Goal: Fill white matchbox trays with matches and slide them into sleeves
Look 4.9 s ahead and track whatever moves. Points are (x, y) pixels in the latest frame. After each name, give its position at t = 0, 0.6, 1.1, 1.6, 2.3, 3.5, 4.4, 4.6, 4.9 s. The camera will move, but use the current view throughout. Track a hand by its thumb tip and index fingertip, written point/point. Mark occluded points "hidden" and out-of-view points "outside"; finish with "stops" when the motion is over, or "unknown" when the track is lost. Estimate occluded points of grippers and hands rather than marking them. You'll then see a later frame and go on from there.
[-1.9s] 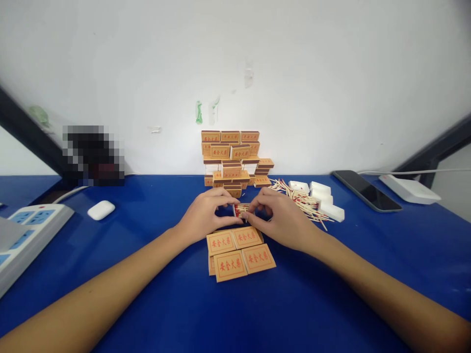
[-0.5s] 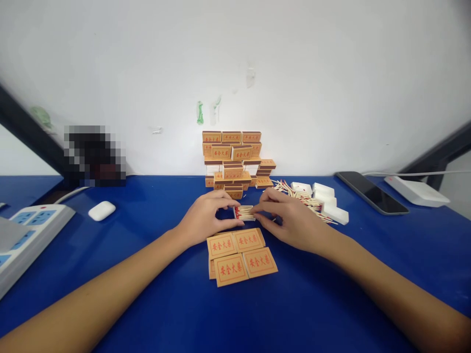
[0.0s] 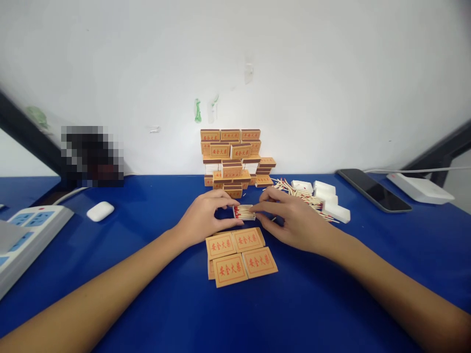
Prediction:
red-tipped wooden match: hidden hidden hidden hidden (272, 221) (291, 186) hidden hidden hidden
red-tipped wooden match: hidden hidden hidden hidden hidden hidden (288, 207) (287, 206) (284, 198)
right hand: (260, 214)/(248, 214) (255, 211)/(252, 215) (255, 213)/(245, 215) (258, 217)/(242, 219) (274, 217)/(276, 220) (289, 188)/(286, 192) (287, 210)/(297, 212) (284, 210)/(296, 214) (279, 195)/(282, 199)

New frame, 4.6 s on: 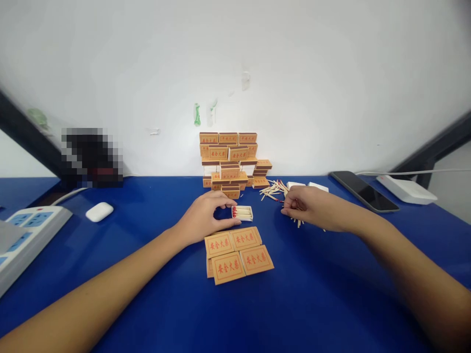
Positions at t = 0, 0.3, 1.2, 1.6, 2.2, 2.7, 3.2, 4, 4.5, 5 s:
red-tipped wooden match: (283, 207) (280, 199) (242, 209) hidden hidden hidden hidden hidden hidden hidden
red-tipped wooden match: hidden (283, 217) hidden hidden (273, 216) (242, 206) (241, 209) hidden hidden hidden
red-tipped wooden match: hidden hidden hidden hidden hidden hidden hidden (290, 206) (269, 201) (243, 210)
right hand: (280, 211)/(292, 214) (276, 196)/(279, 200) (247, 208)/(247, 211) (265, 206)/(254, 206) (270, 215)/(275, 220) (247, 202)/(248, 204) (250, 207)/(245, 209) (295, 213)/(294, 215) (271, 201)/(272, 205) (251, 207)/(251, 211)

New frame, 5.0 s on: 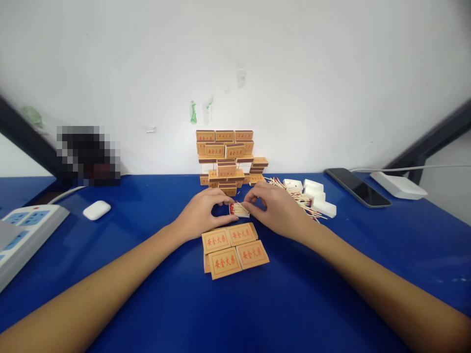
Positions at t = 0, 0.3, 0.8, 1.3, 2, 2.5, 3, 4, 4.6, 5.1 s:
red-tipped wooden match: hidden hidden hidden hidden hidden (283, 211) (260, 204) (237, 206) (236, 207) hidden
right hand: (246, 203)/(246, 207) (245, 206)/(245, 210) (242, 206)/(244, 209) (242, 206)/(239, 211) (285, 206)/(287, 206) (282, 213)/(287, 214) (256, 191)/(254, 186) (244, 204)/(241, 209) (244, 206)/(242, 212) (243, 209)/(238, 213)

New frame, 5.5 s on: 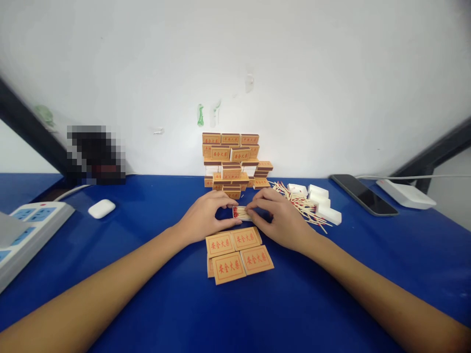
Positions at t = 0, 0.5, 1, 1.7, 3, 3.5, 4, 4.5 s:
white matchbox tray: (243, 213) (242, 212) (242, 212) (269, 192) (313, 181) (318, 175) (258, 205) (257, 210)
orange matchbox sleeve: (263, 166) (263, 166) (263, 166) (263, 166) hidden hidden (219, 209) (231, 212)
left hand: (241, 223)/(239, 208) (242, 223)/(238, 209) (241, 223)/(236, 212) (240, 201)/(238, 195) unknown
right hand: (250, 209)/(247, 215) (248, 212)/(238, 213) (250, 214)/(241, 200) (276, 197)/(277, 192) (321, 185)/(324, 183) (327, 183)/(329, 177) (270, 218)/(268, 204) (267, 221)/(268, 207)

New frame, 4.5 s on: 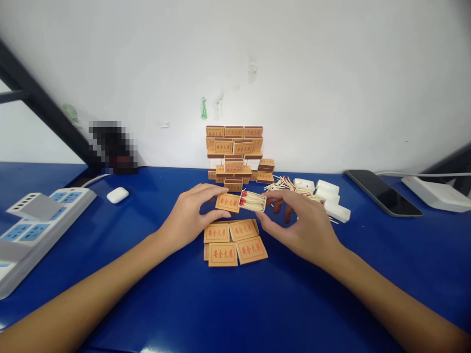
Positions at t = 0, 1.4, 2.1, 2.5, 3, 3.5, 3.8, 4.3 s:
white matchbox tray: (252, 201) (258, 207) (266, 211) (267, 209) (267, 211) hidden hidden hidden
orange matchbox sleeve: (228, 202) (235, 205) (243, 210) (243, 210) (247, 213) (255, 217) (238, 200) (222, 209)
left hand: (230, 213)/(230, 191) (236, 218)/(235, 194) (241, 223)/(243, 199) (240, 225)/(239, 199) (244, 227)/(242, 201) (255, 236)/(250, 207) (236, 214)/(231, 189) (225, 213)/(223, 205)
right hand: (262, 211)/(263, 199) (261, 208)/(258, 205) (258, 205)/(256, 210) (259, 203)/(257, 205) (259, 202)/(258, 206) (263, 220)/(255, 186) (266, 207)/(255, 186) (257, 209)/(250, 210)

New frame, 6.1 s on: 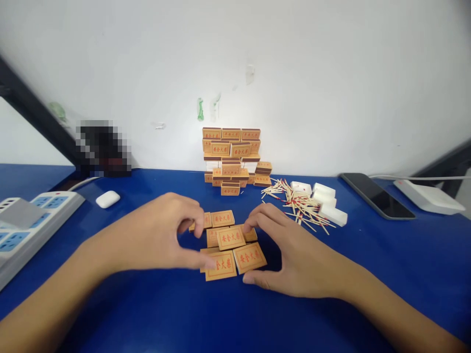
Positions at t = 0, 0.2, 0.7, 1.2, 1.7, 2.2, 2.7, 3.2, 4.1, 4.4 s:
orange matchbox sleeve: (222, 219) (222, 219) (222, 219) (222, 219) (222, 219) (222, 219) (222, 219) (222, 219) (220, 215) (218, 210)
orange matchbox: (202, 222) (202, 222) (202, 222) (202, 222) (202, 222) (200, 217) (201, 216) (201, 216) (200, 216) (198, 208)
orange matchbox: (231, 238) (231, 238) (231, 238) (231, 238) (225, 234) (234, 227) (271, 265) (260, 255) (248, 251) (244, 242)
orange matchbox: (220, 265) (219, 263) (192, 249) (190, 240) (189, 238) (193, 234) (195, 235) (195, 234) (197, 233) (197, 222)
orange matchbox: (249, 258) (250, 257) (252, 212) (241, 216) (240, 215) stops
orange matchbox: (214, 259) (214, 259) (214, 259) (214, 259) (214, 259) (214, 259) (214, 259) (207, 260) (197, 254) (196, 239)
orange matchbox: hidden hidden (241, 256) (241, 256) (241, 256) (241, 256) (241, 256) (234, 256) (223, 254) (219, 242)
orange matchbox: (213, 237) (213, 237) (213, 237) (213, 237) (213, 237) (213, 237) (213, 237) (213, 237) (218, 233) (218, 225)
orange matchbox: (250, 233) (250, 233) (250, 233) (250, 233) (250, 233) (250, 233) (250, 233) (250, 233) (241, 231) (240, 226)
left hand: (212, 259)/(193, 236) (215, 285)/(200, 259) (184, 255)/(170, 250) (182, 248)/(170, 246) (190, 254)/(173, 239) (195, 242)/(190, 224) (193, 277)/(169, 256) (198, 277)/(172, 272) (209, 274)/(182, 240) (213, 256)/(182, 227)
right hand: (248, 274)/(247, 240) (256, 274)/(255, 251) (253, 220)/(254, 210) (252, 215)/(243, 209) (236, 233)/(236, 220) (243, 238)/(244, 224) (277, 258)/(282, 256) (269, 272)/(271, 252) (237, 270)/(249, 206) (230, 257)/(248, 206)

